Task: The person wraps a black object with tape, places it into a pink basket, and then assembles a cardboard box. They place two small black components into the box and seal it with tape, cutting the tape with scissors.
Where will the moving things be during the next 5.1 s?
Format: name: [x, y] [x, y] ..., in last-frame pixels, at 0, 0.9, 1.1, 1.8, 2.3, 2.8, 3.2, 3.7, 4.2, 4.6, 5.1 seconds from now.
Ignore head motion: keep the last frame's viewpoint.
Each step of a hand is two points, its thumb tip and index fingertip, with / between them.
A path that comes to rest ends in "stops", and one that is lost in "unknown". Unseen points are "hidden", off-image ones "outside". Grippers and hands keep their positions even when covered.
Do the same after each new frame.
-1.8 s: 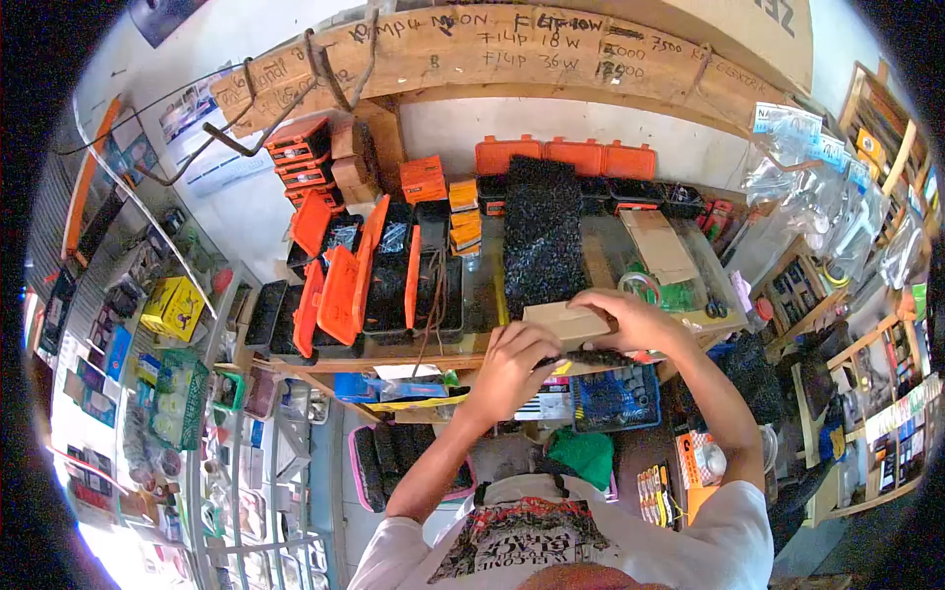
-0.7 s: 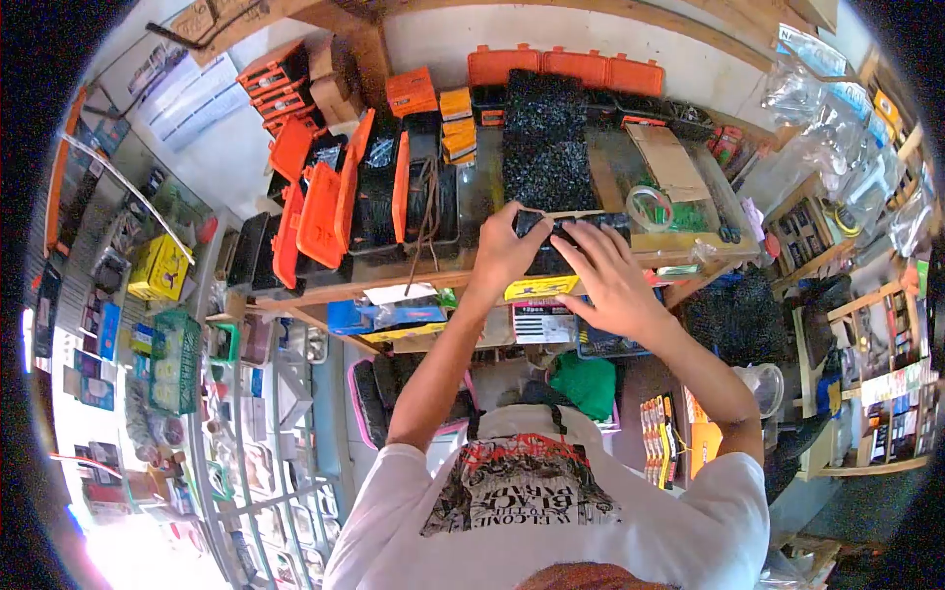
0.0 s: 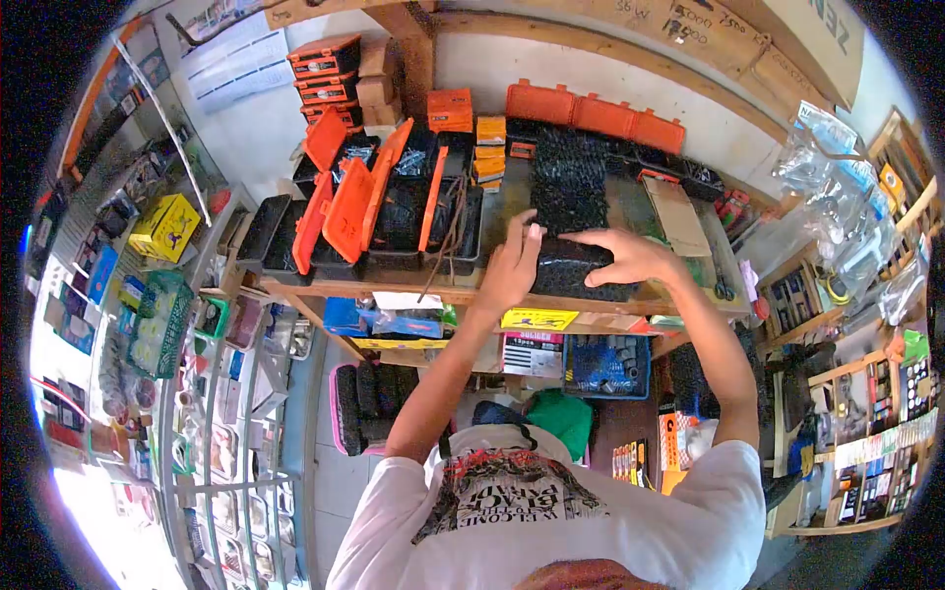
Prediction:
black bubble wrap sheet: [573, 224] [571, 211] [561, 216] [556, 215] [577, 229] [572, 240] [570, 248] [570, 239] [581, 235] [567, 228] [572, 240]
left hand: [535, 227]/[531, 212] [563, 243]/[542, 225] [552, 240]/[538, 220] [567, 258]/[535, 214] [556, 241]/[546, 218] [537, 187]/[546, 201] [556, 175]/[568, 203] [524, 170]/[553, 185] [537, 174]/[543, 184] [532, 173]/[544, 186] [563, 192]/[546, 178]
right hand: [592, 283]/[561, 238] [585, 270]/[584, 243] [586, 253]/[577, 230] [574, 254]/[572, 225] [579, 234]/[570, 230] [581, 280]/[578, 228] [587, 288]/[579, 231] [580, 252]/[569, 219] [572, 213]/[579, 204] [575, 254]/[580, 206] [586, 272]/[586, 222]

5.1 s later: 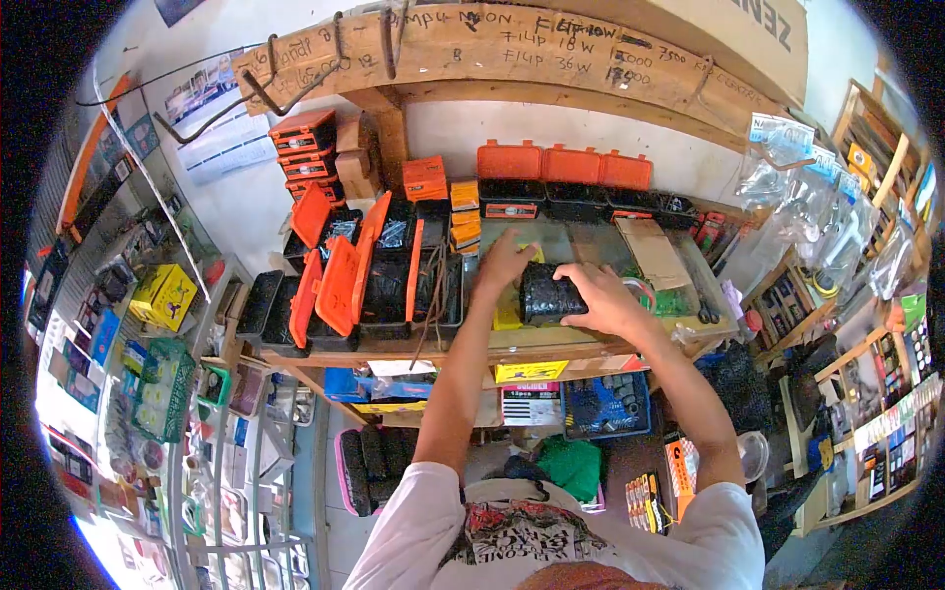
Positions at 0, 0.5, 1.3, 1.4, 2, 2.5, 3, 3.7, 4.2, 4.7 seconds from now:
roll of clear tape: [636, 295] [636, 295] [636, 295] [636, 295] [637, 296] [650, 296] [687, 349] [652, 475] [630, 551] [631, 561]
left hand: [539, 248]/[522, 235] [534, 278]/[529, 262] [554, 293]/[549, 268] [560, 296]/[554, 267] [576, 284]/[558, 253] [600, 299]/[595, 261] [673, 367]/[671, 362] [646, 469]/[640, 464] [622, 531]/[620, 532] [620, 538]/[617, 540]
right hand: [567, 322]/[560, 276] [566, 323]/[561, 273] [562, 341]/[559, 310] [564, 347]/[561, 313] [637, 323]/[642, 308] [658, 324]/[662, 314] [683, 395]/[690, 381] [657, 491]/[658, 482] [632, 562]/[627, 566] [734, 353]/[727, 354]

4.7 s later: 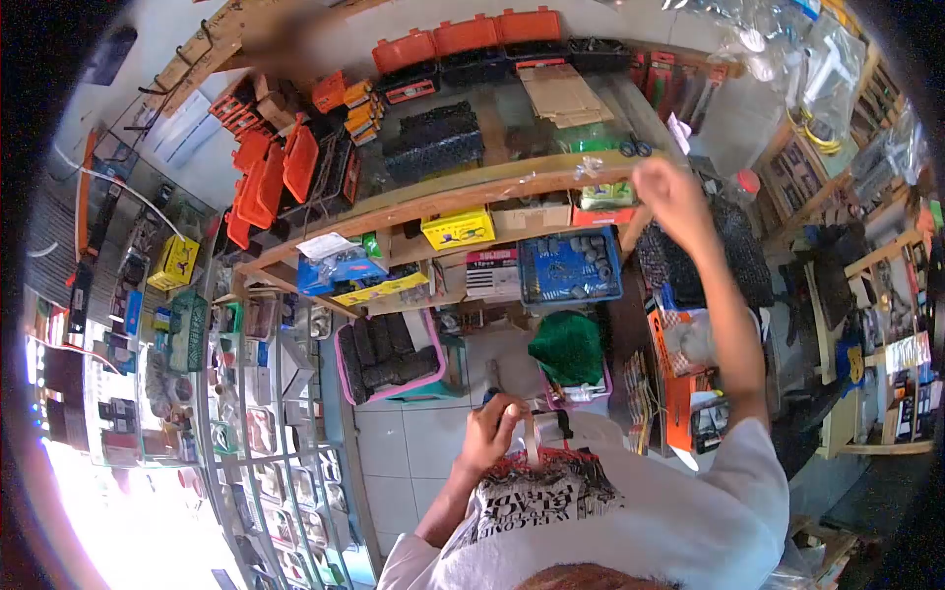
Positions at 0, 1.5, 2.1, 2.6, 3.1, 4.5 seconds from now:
roll of clear tape: [529, 437] [533, 457] [537, 459] [546, 448] [546, 442] [524, 417]
black-handled scissors: [631, 145] hidden [659, 202] [605, 421] [583, 412] [628, 146]
left hand: [514, 404]/[518, 408] [530, 430]/[526, 421] [525, 421]/[534, 423] [525, 409]/[543, 415] [548, 434]/[541, 406] [520, 389]/[496, 352]
right hand: [639, 176]/[637, 181] [621, 131]/[625, 119] [668, 217]/[649, 189] [626, 426]/[596, 412] [608, 414]/[585, 409] [637, 153]/[639, 146]

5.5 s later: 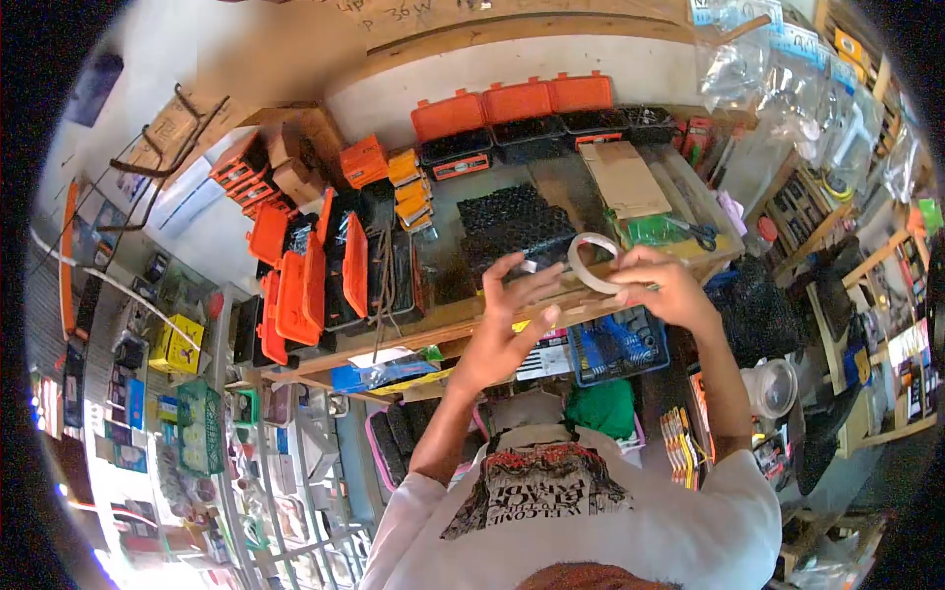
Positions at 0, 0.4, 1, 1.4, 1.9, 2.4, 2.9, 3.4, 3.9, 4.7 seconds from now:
black bubble wrap sheet: [514, 232] [514, 232] [514, 232] [514, 232] [508, 236] [514, 240] [526, 238] [523, 239] [522, 236] [532, 236]
roll of clear tape: [596, 263] [622, 249] stops
left hand: [559, 315]/[526, 259] [546, 345]/[532, 290] [500, 333]/[537, 312] [500, 210]/[501, 210] [499, 213]/[483, 186] [508, 227]/[500, 215] [516, 272]/[509, 233] [519, 270]/[510, 236] [519, 272]/[517, 236] [521, 270]/[519, 243]
right hand: [620, 299]/[612, 279] [644, 276]/[631, 262] [555, 334]/[525, 314] [569, 273]/[576, 263] [510, 291]/[510, 231] [523, 285]/[525, 239] [562, 240]/[565, 220] [539, 233]/[533, 220] [534, 247]/[533, 240] [538, 265]/[542, 259]

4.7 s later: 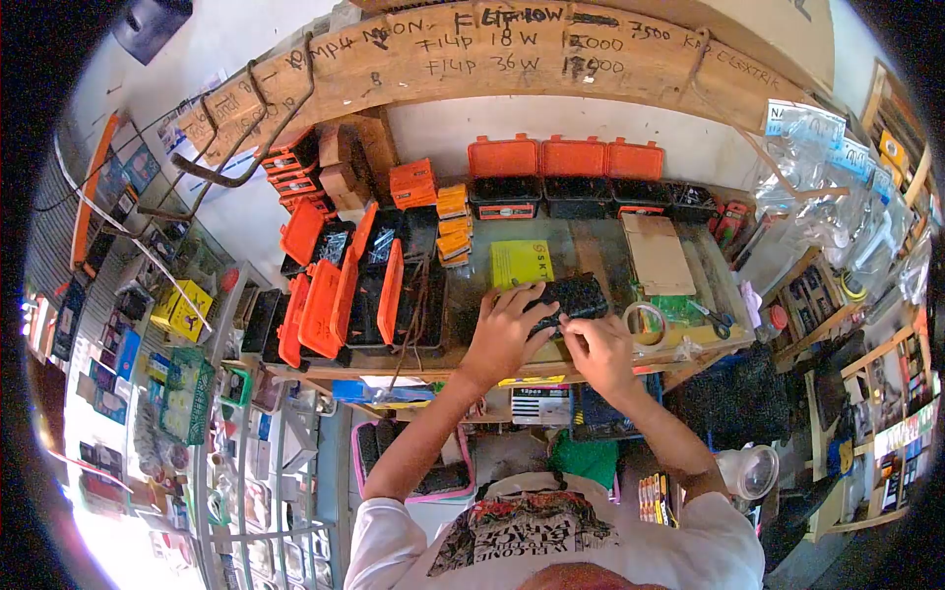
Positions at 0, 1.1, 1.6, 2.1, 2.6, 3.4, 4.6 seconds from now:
black bubble wrap sheet: [567, 301] [576, 295] [538, 458] [445, 519] [462, 448] [469, 459] [440, 454]
left hand: [550, 332]/[553, 305] [566, 325]/[552, 278] [525, 492]/[509, 440] [430, 524]/[433, 522] outside [432, 495]/[439, 498] [459, 560]/[456, 564]
right hand: [567, 330]/[573, 326] [515, 459]/[500, 434] [565, 478]/[567, 461] [439, 533]/[449, 518] [450, 456]/[474, 445] [460, 465]/[478, 463] [543, 533]/[548, 531]

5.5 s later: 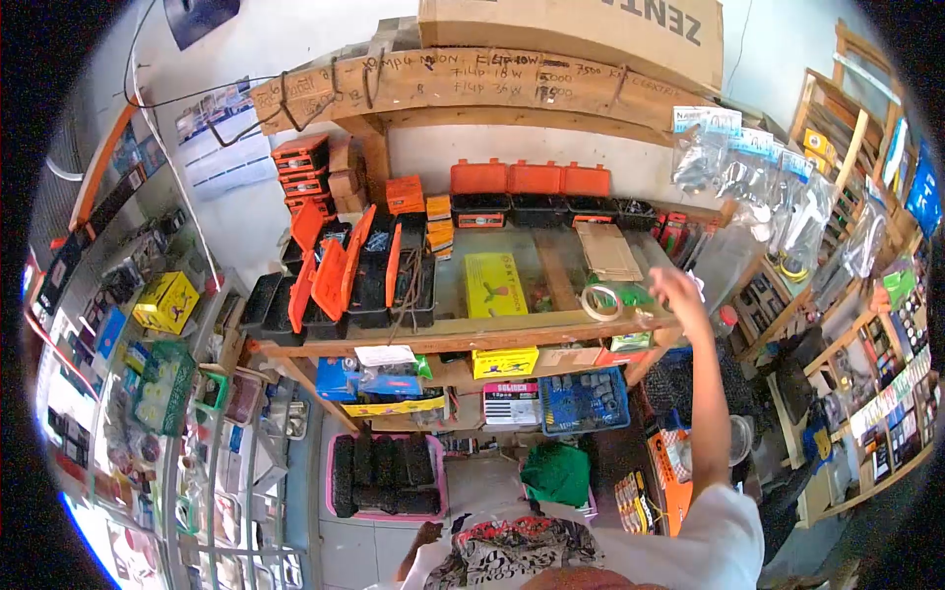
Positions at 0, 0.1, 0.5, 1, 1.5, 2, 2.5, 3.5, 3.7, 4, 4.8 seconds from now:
folding brown cardboard box: [608, 252] [608, 252] [602, 247] [614, 235] [631, 316] [654, 361] [638, 369] [610, 440] [586, 474] [578, 494] [571, 496]
left hand: [448, 530]/[445, 530] [452, 530]/[449, 530] [470, 512]/[468, 514] [474, 475]/[474, 477] [618, 341]/[587, 289] [656, 384]/[633, 320] [635, 386]/[604, 348] [607, 447]/[598, 429] [571, 452]/[568, 445] [568, 464]/[570, 465] [567, 466]/[563, 464]
right hand: [656, 277]/[650, 277] [648, 250]/[651, 253] [604, 258]/[623, 260] [646, 237]/[651, 238] [684, 315]/[683, 314] [698, 365]/[699, 360] [690, 394]/[709, 356] [644, 425]/[643, 404] [613, 445]/[607, 447] [597, 471]/[589, 474] [587, 473]/[578, 470]

